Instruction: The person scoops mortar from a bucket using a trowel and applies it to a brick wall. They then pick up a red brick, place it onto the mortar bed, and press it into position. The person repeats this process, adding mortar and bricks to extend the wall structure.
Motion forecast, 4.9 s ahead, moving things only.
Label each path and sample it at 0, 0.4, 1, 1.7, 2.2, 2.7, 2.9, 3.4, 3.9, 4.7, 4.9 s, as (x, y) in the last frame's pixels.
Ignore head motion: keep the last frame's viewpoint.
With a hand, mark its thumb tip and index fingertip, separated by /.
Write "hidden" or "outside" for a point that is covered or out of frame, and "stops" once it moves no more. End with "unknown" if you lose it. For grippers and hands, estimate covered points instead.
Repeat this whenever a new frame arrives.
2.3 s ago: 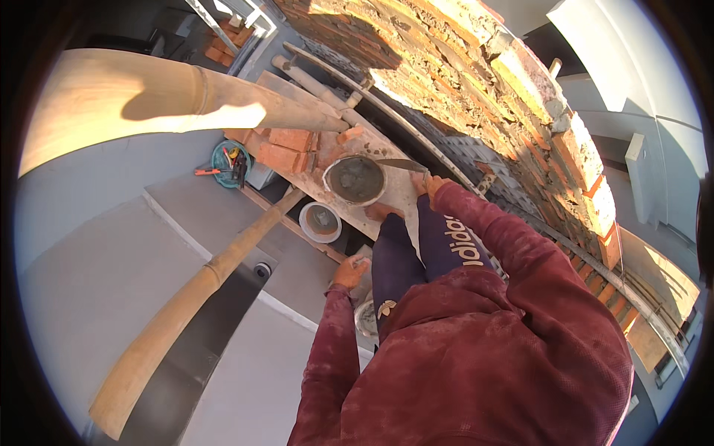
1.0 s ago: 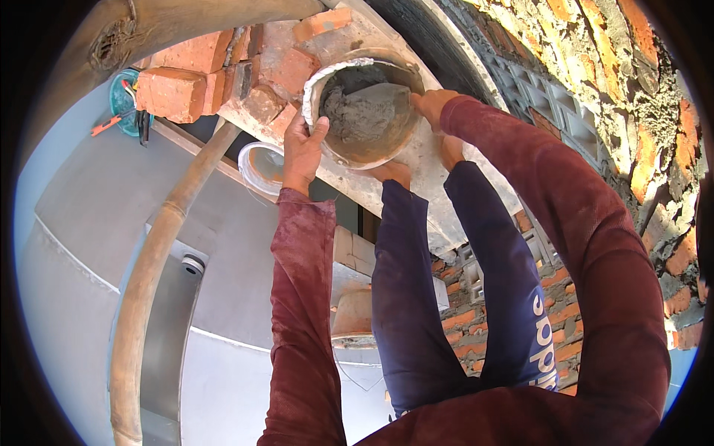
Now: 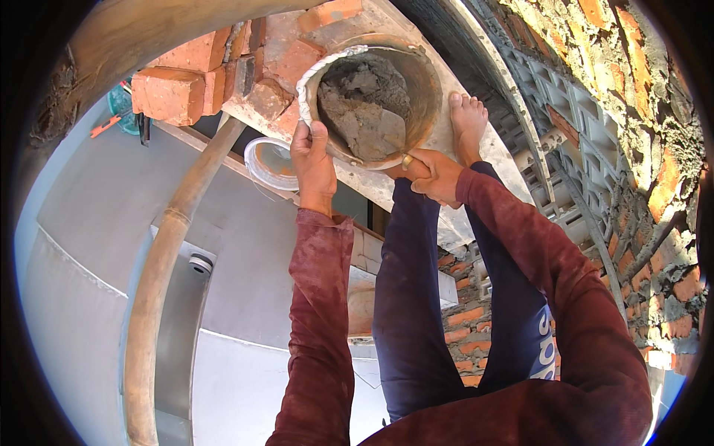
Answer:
metal trowel with wooden handle: (382, 136) (379, 160) hidden hidden hidden hidden hidden hidden hidden hidden (459, 365)
mortar bucket with white wrapped handle: (370, 104) (329, 119) stops
left hand: (315, 121)/(321, 112) (226, 199)/(247, 177) unknown
right hand: (416, 186)/(408, 169) (440, 222)/(420, 194) unknown

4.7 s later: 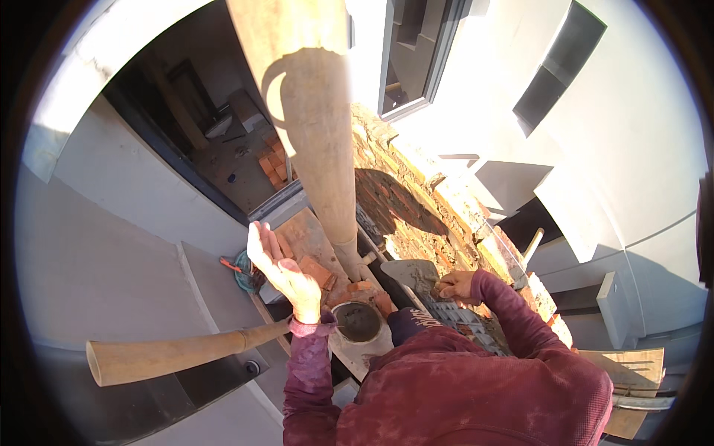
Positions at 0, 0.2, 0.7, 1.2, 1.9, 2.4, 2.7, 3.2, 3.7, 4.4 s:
metal trowel with wooden handle: (413, 275) (389, 311) (357, 318) (377, 309) (375, 334) (377, 336) (401, 334) (431, 217) (401, 107) (391, 125)
left hand: (282, 269)/(254, 232) (314, 313)/(315, 308) (346, 342)/(336, 345) (359, 332)/(356, 332) (356, 342)/(354, 342) (342, 359)/(341, 359) (338, 353)/(337, 351) (360, 245)/(268, 196) (356, 241)/(259, 206) (308, 268)/(254, 242)
right hand: (439, 295)/(448, 293) (415, 328)/(417, 319) (367, 321)/(364, 313) (390, 317)/(390, 312) (390, 341)/(389, 339) (400, 343)/(395, 341) (437, 348)/(436, 343) (453, 258)/(454, 253) (412, 131)/(410, 132) (395, 131)/(400, 138)

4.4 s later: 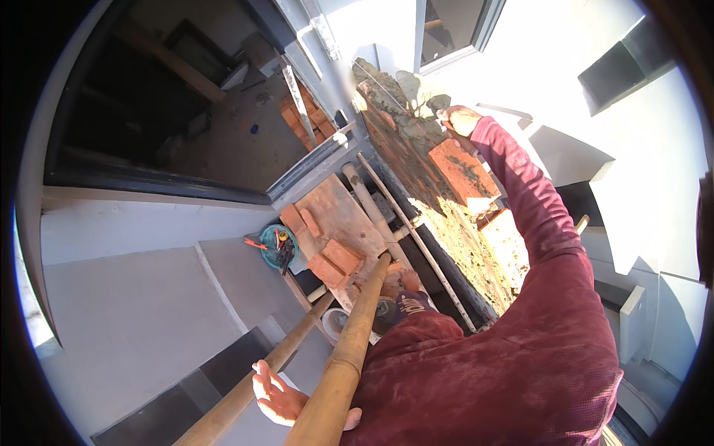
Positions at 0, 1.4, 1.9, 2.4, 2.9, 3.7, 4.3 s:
metal trowel with wooden handle: (422, 107) (397, 156) (402, 142) (391, 126) (386, 129) (446, 249) (392, 316)
left hand: (303, 417)/(245, 393) (305, 414)/(226, 395) (307, 414)/(245, 395) (336, 422)/(235, 392) (329, 416)/(242, 390) (333, 387)/(259, 357) (395, 378)/(389, 374)
right hand: (427, 118)/(434, 127) (381, 190)/(388, 192) (374, 156)/(372, 162) (364, 147)/(361, 151) (361, 148)/(361, 152) (435, 284)/(440, 279) (413, 343)/(415, 334)

